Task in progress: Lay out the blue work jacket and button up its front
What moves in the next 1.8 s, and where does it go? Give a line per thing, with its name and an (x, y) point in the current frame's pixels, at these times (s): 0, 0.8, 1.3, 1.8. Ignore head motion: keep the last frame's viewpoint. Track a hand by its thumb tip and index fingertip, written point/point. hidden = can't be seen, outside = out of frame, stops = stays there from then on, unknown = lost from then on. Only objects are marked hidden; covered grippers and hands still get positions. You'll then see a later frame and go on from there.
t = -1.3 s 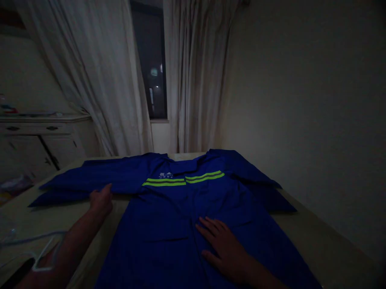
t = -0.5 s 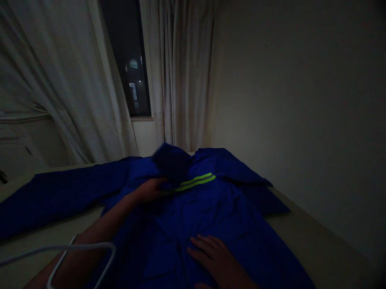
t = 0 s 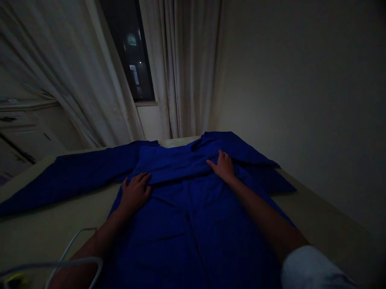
blue work jacket with reflective stripes: (190, 209) (191, 201) (197, 192) (198, 192)
left hand: (148, 184)/(151, 174) (129, 184)/(132, 169) (190, 159)/(190, 154) unknown
right hand: (208, 161)/(219, 151) (232, 149)/(240, 149) (267, 161)/(280, 161) (268, 164)/(273, 161)

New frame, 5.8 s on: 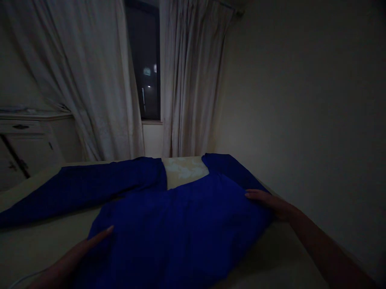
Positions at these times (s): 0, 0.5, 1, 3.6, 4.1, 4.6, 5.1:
blue work jacket with reflective stripes: (181, 231) (241, 215) (243, 198) (255, 201) stops
blue work jacket with stripes and front placket: (93, 185) (93, 185) (93, 185) (163, 234) (183, 224) (182, 231) (188, 222)
right hand: (242, 194)/(237, 195) (273, 166)/(274, 157) (211, 171)/(217, 169) (198, 192)/(199, 184) (208, 188)/(207, 175) (198, 230)/(188, 211) (273, 169)/(275, 170)

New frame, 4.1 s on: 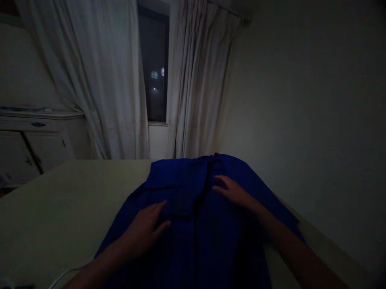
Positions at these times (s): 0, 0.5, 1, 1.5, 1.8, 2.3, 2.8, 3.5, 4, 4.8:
blue work jacket with stripes and front placket: (187, 225) (186, 232) (191, 222) (186, 225) (181, 224) (186, 223) (189, 219) (191, 221) (188, 230) (188, 224)
left hand: (165, 218)/(165, 198) (169, 263)/(172, 235) (176, 193)/(180, 188) (107, 166)/(102, 168) (139, 182)/(140, 177) (162, 201)/(163, 191) (162, 201)/(164, 191) (162, 201)/(164, 191) (161, 201)/(163, 191) (185, 189)/(188, 180)
right hand: (214, 189)/(213, 177) (204, 231)/(194, 211) (280, 173)/(282, 174) (213, 179)/(215, 177) (195, 197)/(192, 185) (193, 182)/(189, 178) (188, 180)/(190, 177) (190, 177)/(189, 178) (191, 183)/(189, 183) (191, 181)/(189, 182)

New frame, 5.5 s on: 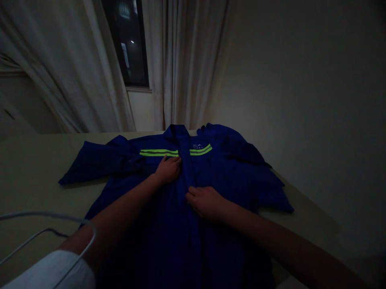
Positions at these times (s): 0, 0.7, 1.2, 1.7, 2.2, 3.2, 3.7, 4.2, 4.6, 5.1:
blue work jacket with stripes and front placket: (184, 197) (184, 208) (184, 203) (185, 204) (188, 205) (189, 208) (192, 208) (194, 209) (191, 207) (192, 205)
left hand: (180, 166)/(183, 160) (179, 173)/(182, 162) (209, 240)/(216, 217) (209, 247)/(211, 226) (206, 250)/(211, 224) (184, 241)/(194, 214) unknown
right hand: (189, 203)/(188, 202) outside (256, 209)/(256, 194) (269, 255)/(264, 235) outside unknown

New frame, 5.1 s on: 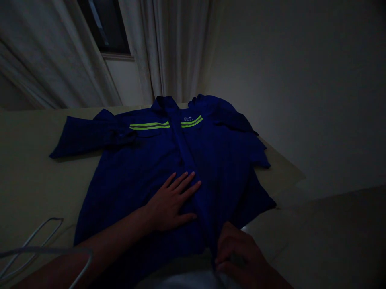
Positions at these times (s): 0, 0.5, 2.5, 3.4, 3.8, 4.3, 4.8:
blue work jacket with stripes and front placket: (181, 165) (181, 168) (178, 153) (181, 167) (180, 172) (185, 180) (186, 178)
left hand: (196, 218)/(202, 184) (175, 178)/(180, 158) unknown
right hand: (217, 266)/(220, 263) (211, 177)/(207, 167) (181, 111)/(176, 110) (197, 257)/(191, 219) (203, 254)/(198, 230) (208, 250)/(207, 249) (209, 247)/(204, 246)

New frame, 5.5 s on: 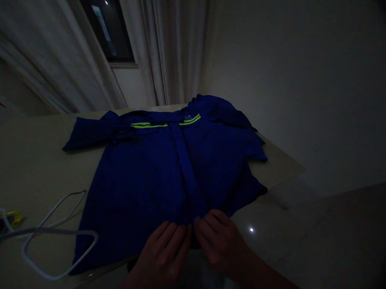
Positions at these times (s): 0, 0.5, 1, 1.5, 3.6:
left hand: (184, 239)/(192, 229) (183, 232)/(190, 226) (181, 243)/(192, 233) (180, 247)/(193, 236) (188, 228)/(194, 227)
right hand: (198, 230)/(194, 232) (197, 226)/(196, 222) (194, 230)/(195, 229) (195, 230)/(188, 223) (195, 218)/(195, 213)

